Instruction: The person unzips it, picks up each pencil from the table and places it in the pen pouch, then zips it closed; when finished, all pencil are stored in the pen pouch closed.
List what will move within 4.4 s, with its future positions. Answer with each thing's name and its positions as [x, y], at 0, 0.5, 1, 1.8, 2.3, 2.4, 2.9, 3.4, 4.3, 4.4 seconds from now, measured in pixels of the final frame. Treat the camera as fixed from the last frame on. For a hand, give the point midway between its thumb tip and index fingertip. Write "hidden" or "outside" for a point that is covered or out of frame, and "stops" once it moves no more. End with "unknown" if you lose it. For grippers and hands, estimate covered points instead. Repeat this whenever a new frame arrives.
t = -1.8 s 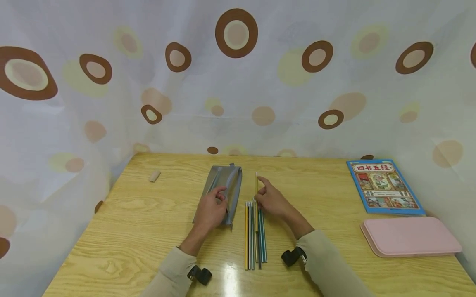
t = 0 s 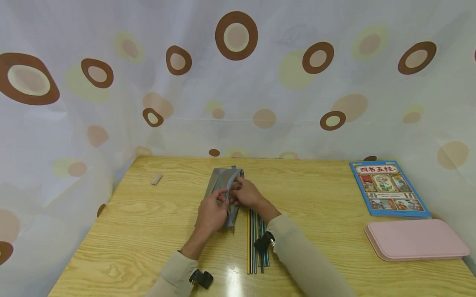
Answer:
teal pencil: [267, 256] [267, 256] [267, 256] [267, 256] [273, 233] [276, 233] [280, 234] [283, 227] [268, 208] [266, 206]
right hand: [237, 184] [245, 185] [261, 199] [270, 213] [271, 217] [272, 217] [277, 220] [277, 215] [267, 190] [265, 189]

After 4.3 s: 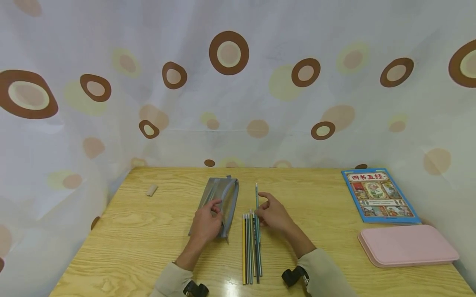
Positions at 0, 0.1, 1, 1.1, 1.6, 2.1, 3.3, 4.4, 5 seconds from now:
teal pencil: [257, 214] [256, 213] [240, 213] [239, 212] [233, 213] hidden hidden hidden hidden
right hand: [262, 199] [259, 198] [246, 196] [245, 195] [240, 193] [235, 191] [245, 198] [262, 223] [264, 228]

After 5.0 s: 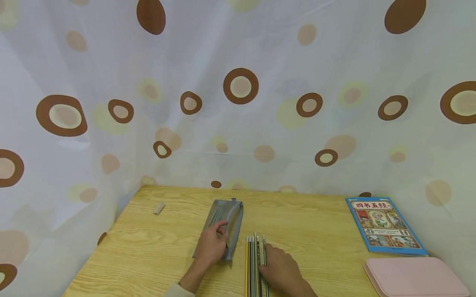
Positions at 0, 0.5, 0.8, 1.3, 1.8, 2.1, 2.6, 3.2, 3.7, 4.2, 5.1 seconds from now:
teal pencil: [266, 269] [269, 267] [272, 263] [269, 254] [260, 245] [251, 240] [242, 235] hidden hidden hidden hidden
right hand: [268, 253] [270, 253] [273, 254] [271, 239] [264, 229] [256, 223] [247, 219] [240, 215] [242, 215] [254, 225] [265, 245]

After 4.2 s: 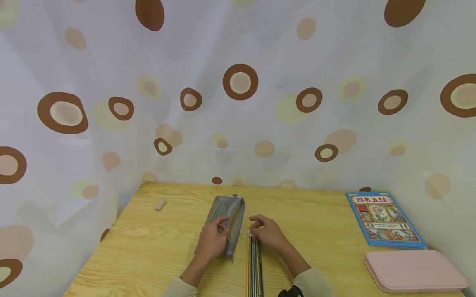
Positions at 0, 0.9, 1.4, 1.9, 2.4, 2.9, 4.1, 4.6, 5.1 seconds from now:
black patterned pencil: [260, 269] [260, 269] [262, 267] [267, 266] [272, 257] [264, 248] [241, 228] [237, 229] hidden
right hand: [255, 220] [266, 239] [264, 248] [269, 252] [270, 238] [265, 227] [246, 211] [243, 209] [242, 208]

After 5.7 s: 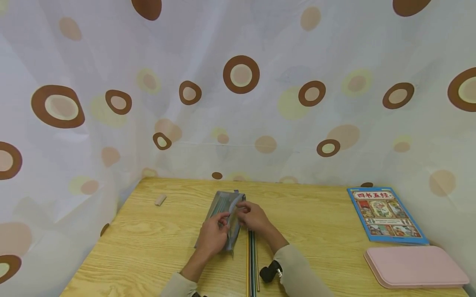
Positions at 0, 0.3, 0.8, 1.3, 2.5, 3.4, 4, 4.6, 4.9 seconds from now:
light wooden pencil: [257, 258] [257, 258] [257, 258] [257, 258] [264, 254] [256, 239] [243, 228] hidden hidden
right hand: [243, 207] [249, 212] [255, 222] [261, 233] [266, 234] [260, 217] [248, 209] [244, 204] [243, 206]

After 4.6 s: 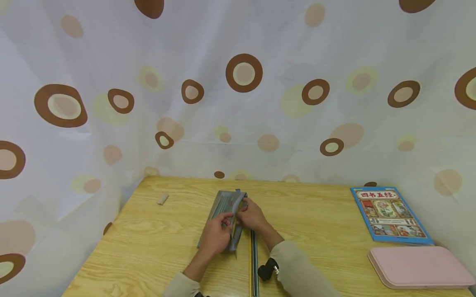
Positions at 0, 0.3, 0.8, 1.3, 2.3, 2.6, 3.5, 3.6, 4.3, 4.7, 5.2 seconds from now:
teal pencil: [256, 263] [256, 263] [256, 263] [256, 263] [257, 263] [260, 264] [264, 262] [264, 262] [265, 252] [262, 243] [251, 229]
right hand: [247, 204] [245, 206] [251, 213] [257, 224] [262, 238] [264, 238] [265, 240] [266, 241] [266, 233] [264, 218] [256, 209]

